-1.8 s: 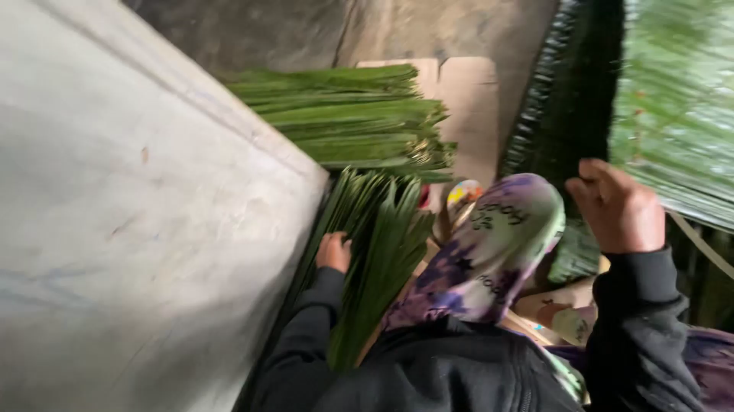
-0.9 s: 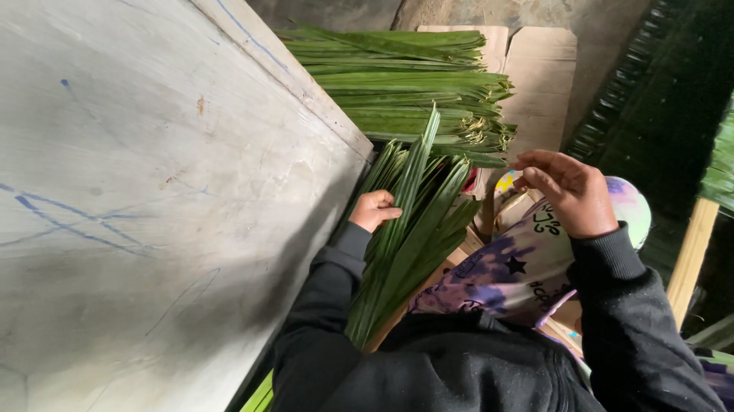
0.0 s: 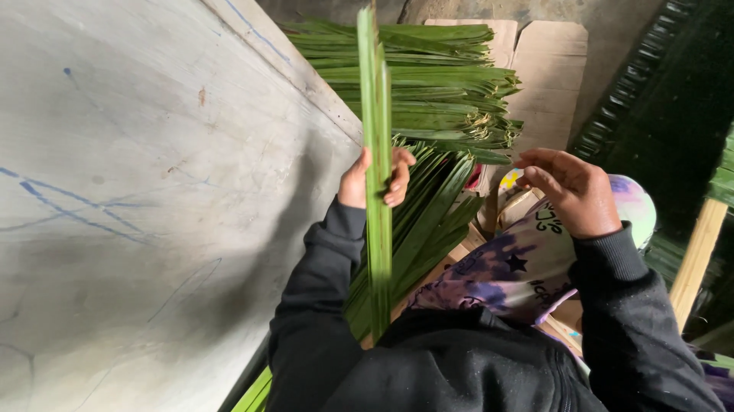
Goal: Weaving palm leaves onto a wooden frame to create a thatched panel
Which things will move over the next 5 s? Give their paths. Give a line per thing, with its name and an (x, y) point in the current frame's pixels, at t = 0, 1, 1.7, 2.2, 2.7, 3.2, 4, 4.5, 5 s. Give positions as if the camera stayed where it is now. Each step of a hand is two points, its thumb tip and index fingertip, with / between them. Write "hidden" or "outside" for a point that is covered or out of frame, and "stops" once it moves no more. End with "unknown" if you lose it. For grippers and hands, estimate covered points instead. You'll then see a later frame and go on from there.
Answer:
pair of green palm leaves: hidden hidden hidden (422, 206) (424, 201) (415, 202) (431, 220) (433, 230) (433, 218)
left hand: (367, 149)/(409, 162) (388, 226)/(362, 197) (411, 210)/(398, 205) (428, 227)/(421, 217) (419, 225)/(414, 201) (426, 210)/(421, 204) (442, 233)/(424, 228) (441, 228)/(431, 201) (418, 205)/(414, 198)
right hand: (530, 174)/(525, 158) (528, 174)/(522, 157) (529, 174)/(526, 156) (529, 173)/(525, 156) (527, 175)/(522, 159) (530, 175)/(526, 158) (447, 206)/(452, 178) (457, 203)/(458, 173) (463, 189)/(469, 180)

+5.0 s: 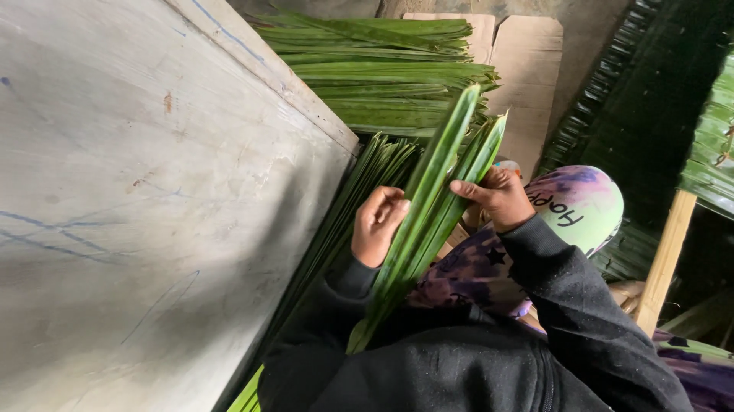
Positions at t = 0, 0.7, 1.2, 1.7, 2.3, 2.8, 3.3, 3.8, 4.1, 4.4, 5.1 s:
pair of green palm leaves: (422, 217) (432, 217) (589, 205) (669, 212) (597, 199) (605, 196) (619, 202) (617, 201) (618, 202) (619, 202) (681, 225)
left hand: (407, 205)/(403, 198) (433, 217)/(416, 209) (470, 227)/(477, 195) (665, 199)/(703, 182) (606, 198)/(618, 185) (608, 195)/(618, 181) (623, 199)/(630, 185) (617, 199)/(623, 187) (610, 198)/(616, 186) (614, 197)/(619, 185) (631, 197)/(599, 188)
right hand: (452, 188)/(458, 179) (450, 184)/(456, 181) outside outside (662, 221)/(655, 238) (656, 207)/(651, 223) (666, 209)/(661, 226) (662, 209)/(658, 224) (662, 204)/(656, 219) (659, 206)/(653, 219) (644, 207)/(639, 221)

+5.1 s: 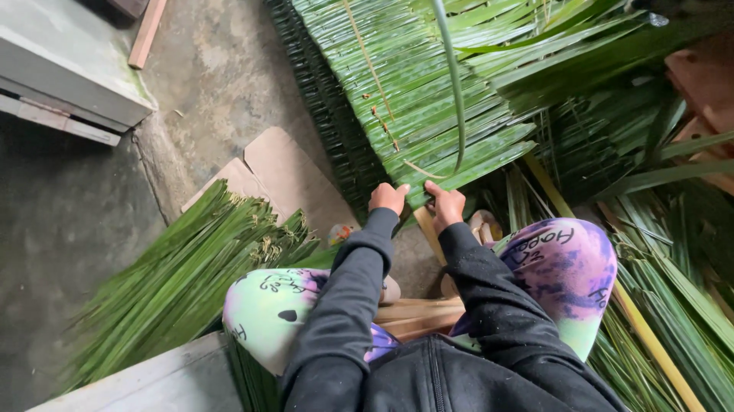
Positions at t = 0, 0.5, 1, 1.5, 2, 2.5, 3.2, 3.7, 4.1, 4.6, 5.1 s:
pair of green palm leaves: (453, 174) (461, 177) (481, 166) (486, 166) (485, 185) (474, 169) (475, 151) (474, 151) (474, 154) (479, 162) (477, 164)
thin flexible binding strip: (451, 57) (451, 57) (451, 57) (451, 57) (451, 57) (451, 57) (451, 57) (451, 57) (451, 57) outside (453, 33)
left hand: (407, 188)/(390, 194) (418, 182)/(409, 182) (422, 184)/(412, 185) (424, 182)/(415, 183) (401, 174)/(411, 181) (398, 170)/(407, 184) (397, 161)/(401, 175) (410, 161)/(404, 166) (373, 141)/(362, 139) (397, 112)/(396, 112) (382, 71)/(380, 78)
right hand: (425, 182)/(436, 188) (428, 183)/(441, 197) (502, 125)/(510, 135) (505, 137)/(521, 145) (517, 164)/(531, 181) (507, 148)/(518, 161) (499, 125)/(507, 138) (460, 128)/(462, 143) (423, 152)/(432, 160) (426, 161)/(437, 170) (425, 161)/(438, 172)

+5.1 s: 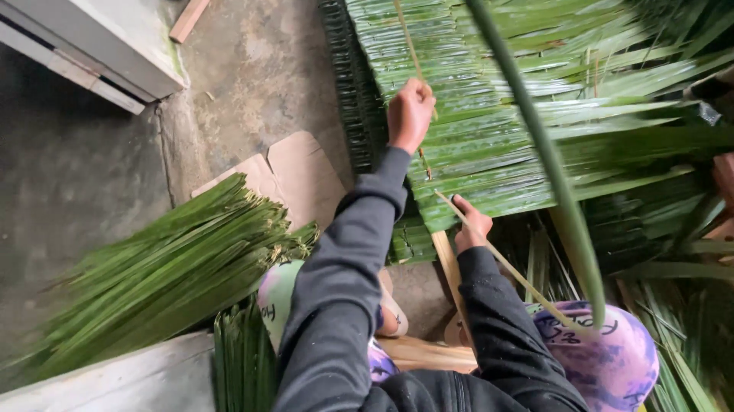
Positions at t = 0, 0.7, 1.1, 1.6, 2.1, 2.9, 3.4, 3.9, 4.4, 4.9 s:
thin flexible binding strip: (510, 74) (655, 205) (668, 158) (533, 244) (648, 235) (648, 235) (640, 228) (661, 211) (626, 250) (647, 252)
left hand: (432, 98)/(428, 104) (439, 190)/(435, 191) (441, 192)/(437, 192) (444, 196)/(439, 195) (428, 193)/(422, 191) (425, 231)/(425, 226) (429, 226)/(435, 229) (433, 219)/(441, 226) (441, 229)/(439, 224) (422, 218)/(428, 219)

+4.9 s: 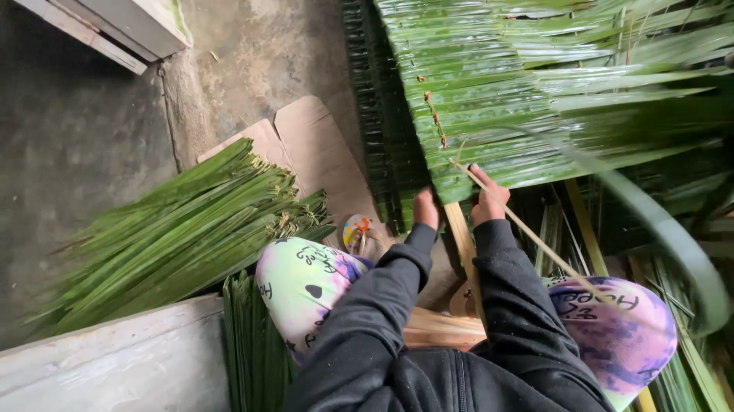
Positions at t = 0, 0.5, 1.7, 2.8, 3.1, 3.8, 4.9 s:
thin flexible binding strip: (665, 229) (564, 214) (397, 90) (442, 110) (531, 111) (434, 101) (412, 155)
left hand: (432, 192)/(438, 193) (463, 161)/(461, 164) (360, 18)/(363, 29) (451, 189)/(459, 179) (496, 221)/(495, 224) (499, 198)/(495, 218) (368, 276)/(343, 243)
right hand: (469, 162)/(481, 174) (469, 163)/(478, 172) (464, 168)/(477, 177) (465, 168)/(477, 178) (472, 170)/(469, 181) (473, 169)/(473, 171) (493, 168)/(488, 176)

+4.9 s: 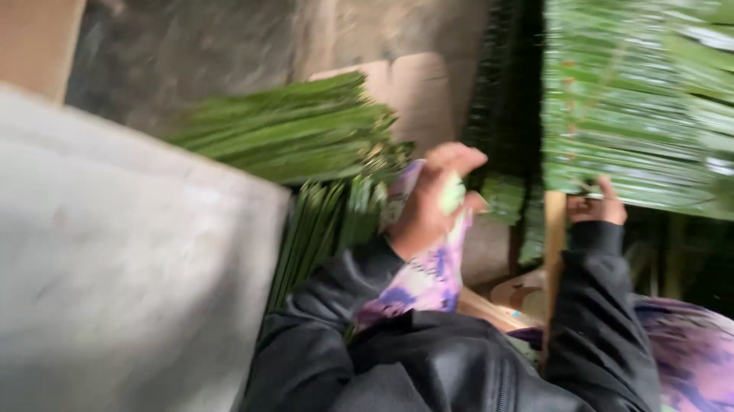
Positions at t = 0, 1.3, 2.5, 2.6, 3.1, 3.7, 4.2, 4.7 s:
pair of green palm leaves: (637, 189) (600, 214) stops
pair of green palm leaves: hidden (348, 232) (337, 253) (357, 249) (372, 238) (378, 235) (377, 239) (526, 255)
left hand: (483, 205)/(479, 162) (349, 249)/(334, 240) (346, 255)/(341, 233) (355, 252)/(347, 228) (366, 243)/(358, 230) (376, 247)/(368, 232) (381, 248)/(370, 233) (408, 258)/(401, 236)
right hand: (604, 175)/(593, 182) (550, 188)/(552, 176) (358, 249)/(360, 209) (364, 247)/(367, 220) (385, 234)/(388, 227) (386, 233)/(388, 230) (375, 235)/(385, 236) (545, 268)/(561, 263)

